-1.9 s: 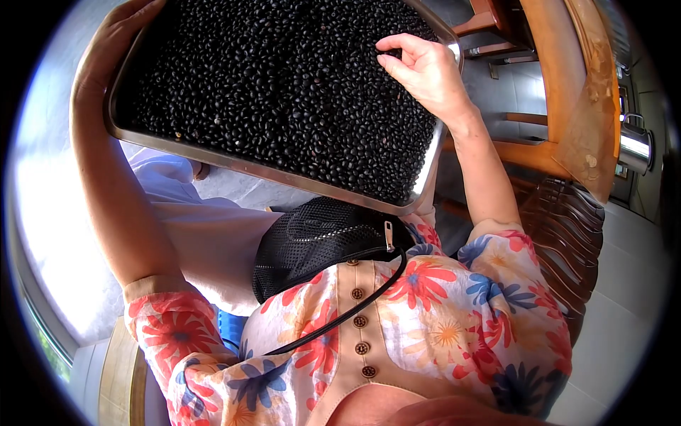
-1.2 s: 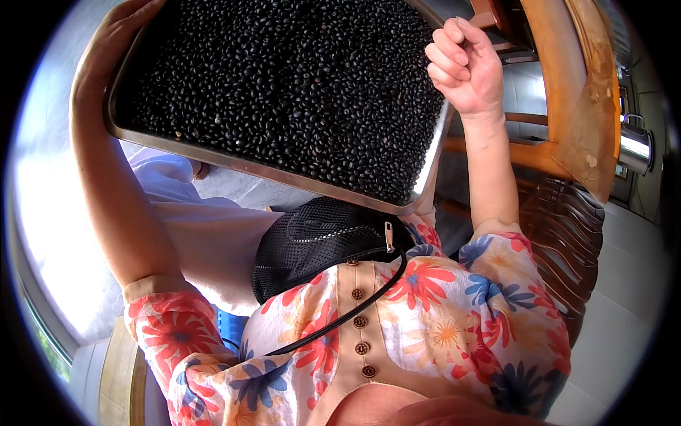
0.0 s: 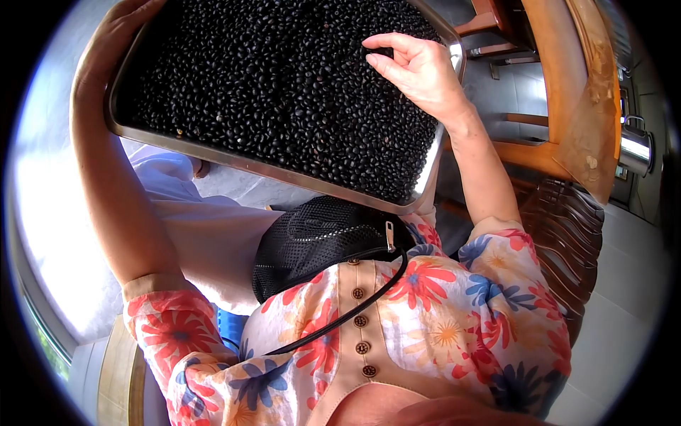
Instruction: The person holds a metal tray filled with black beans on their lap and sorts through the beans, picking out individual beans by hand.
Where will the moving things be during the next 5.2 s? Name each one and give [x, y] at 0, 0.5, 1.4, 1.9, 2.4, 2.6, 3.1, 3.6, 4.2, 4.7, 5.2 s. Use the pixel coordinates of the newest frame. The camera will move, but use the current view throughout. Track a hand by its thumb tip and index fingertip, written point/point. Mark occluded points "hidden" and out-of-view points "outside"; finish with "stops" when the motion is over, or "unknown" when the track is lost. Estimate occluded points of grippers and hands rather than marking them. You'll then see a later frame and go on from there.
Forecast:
left hand: outside [156, 0]/outside outside stops
right hand: [371, 59]/[366, 46] [362, 54]/[361, 46] [362, 68]/[353, 65] [345, 66]/[344, 53] [340, 70]/[336, 58] [339, 81]/[334, 71] [362, 107]/[352, 98] [344, 121]/[333, 112] [366, 100]/[359, 93] [341, 71]/[340, 62] [385, 103]/[381, 95]

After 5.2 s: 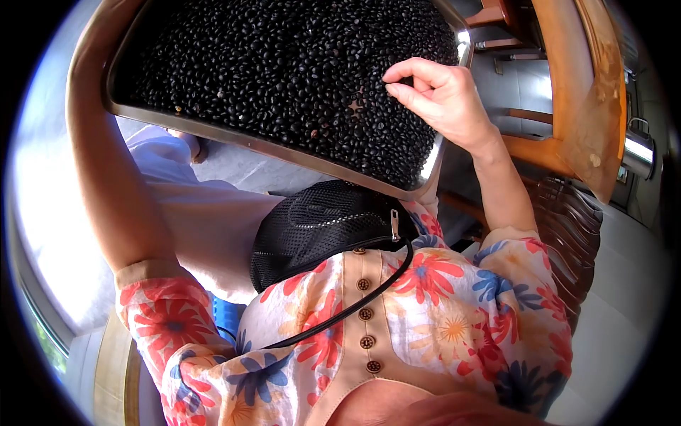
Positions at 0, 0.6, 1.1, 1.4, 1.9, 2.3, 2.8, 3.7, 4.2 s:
right hand: [393, 87]/[390, 79] [387, 89]/[382, 79] [387, 98]/[383, 87] [381, 96]/[382, 90] [493, 51]/[482, 52] [397, 56]/[394, 48] [393, 53]/[392, 51] [399, 63]/[405, 64] [404, 59]/[404, 62]

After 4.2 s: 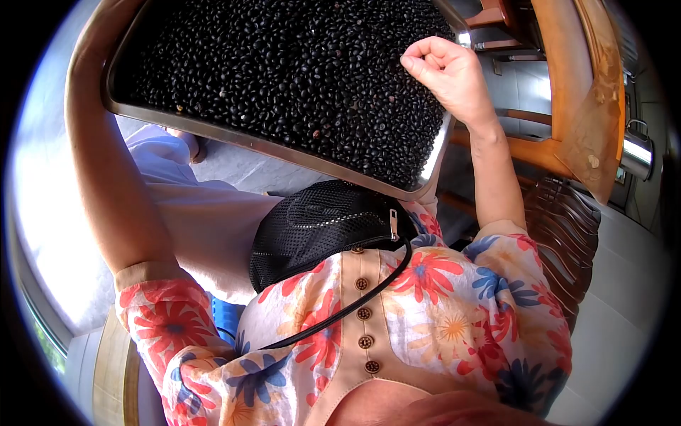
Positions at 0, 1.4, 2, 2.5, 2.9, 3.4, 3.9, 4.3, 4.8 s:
right hand: [405, 59]/[405, 62] [403, 68]/[402, 60] [402, 60]/[403, 58] [401, 64]/[402, 62] [405, 62]/[403, 57] [409, 56]/[408, 57] [411, 67]/[410, 58] [395, 91]/[387, 85] [398, 65]/[392, 58]

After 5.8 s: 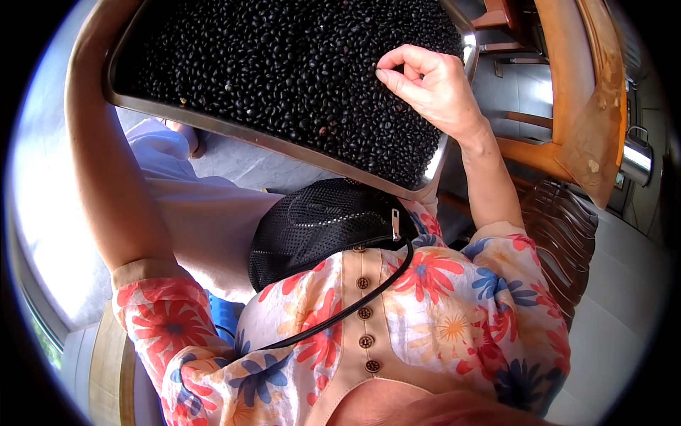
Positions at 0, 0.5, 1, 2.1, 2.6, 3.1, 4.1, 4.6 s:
right hand: [381, 75]/[383, 68] [488, 42]/[480, 45] [415, 44]/[409, 40] [396, 54]/[394, 53] [456, 31]/[445, 33] [391, 52]/[390, 50] [407, 55]/[401, 56] [462, 43]/[450, 64]

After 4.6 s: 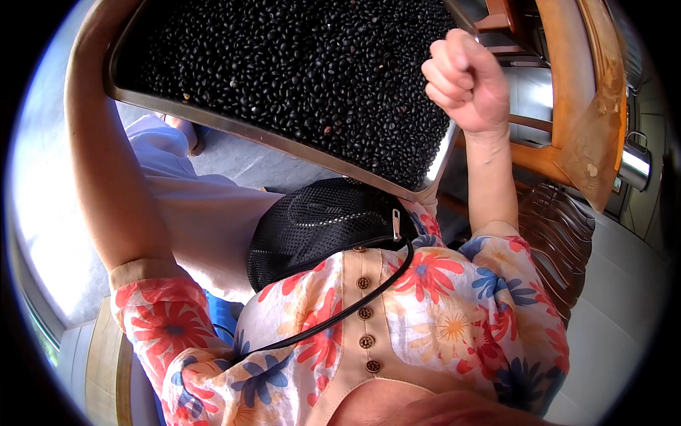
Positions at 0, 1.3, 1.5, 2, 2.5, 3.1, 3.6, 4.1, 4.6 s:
right hand: [471, 46]/[458, 67] [468, 46]/[459, 54] [465, 47]/[455, 53] [384, 71]/[384, 64] [383, 72]/[386, 67] [420, 50]/[409, 50] [482, 43]/[470, 40] [472, 34]/[463, 66] [455, 27]/[447, 63]

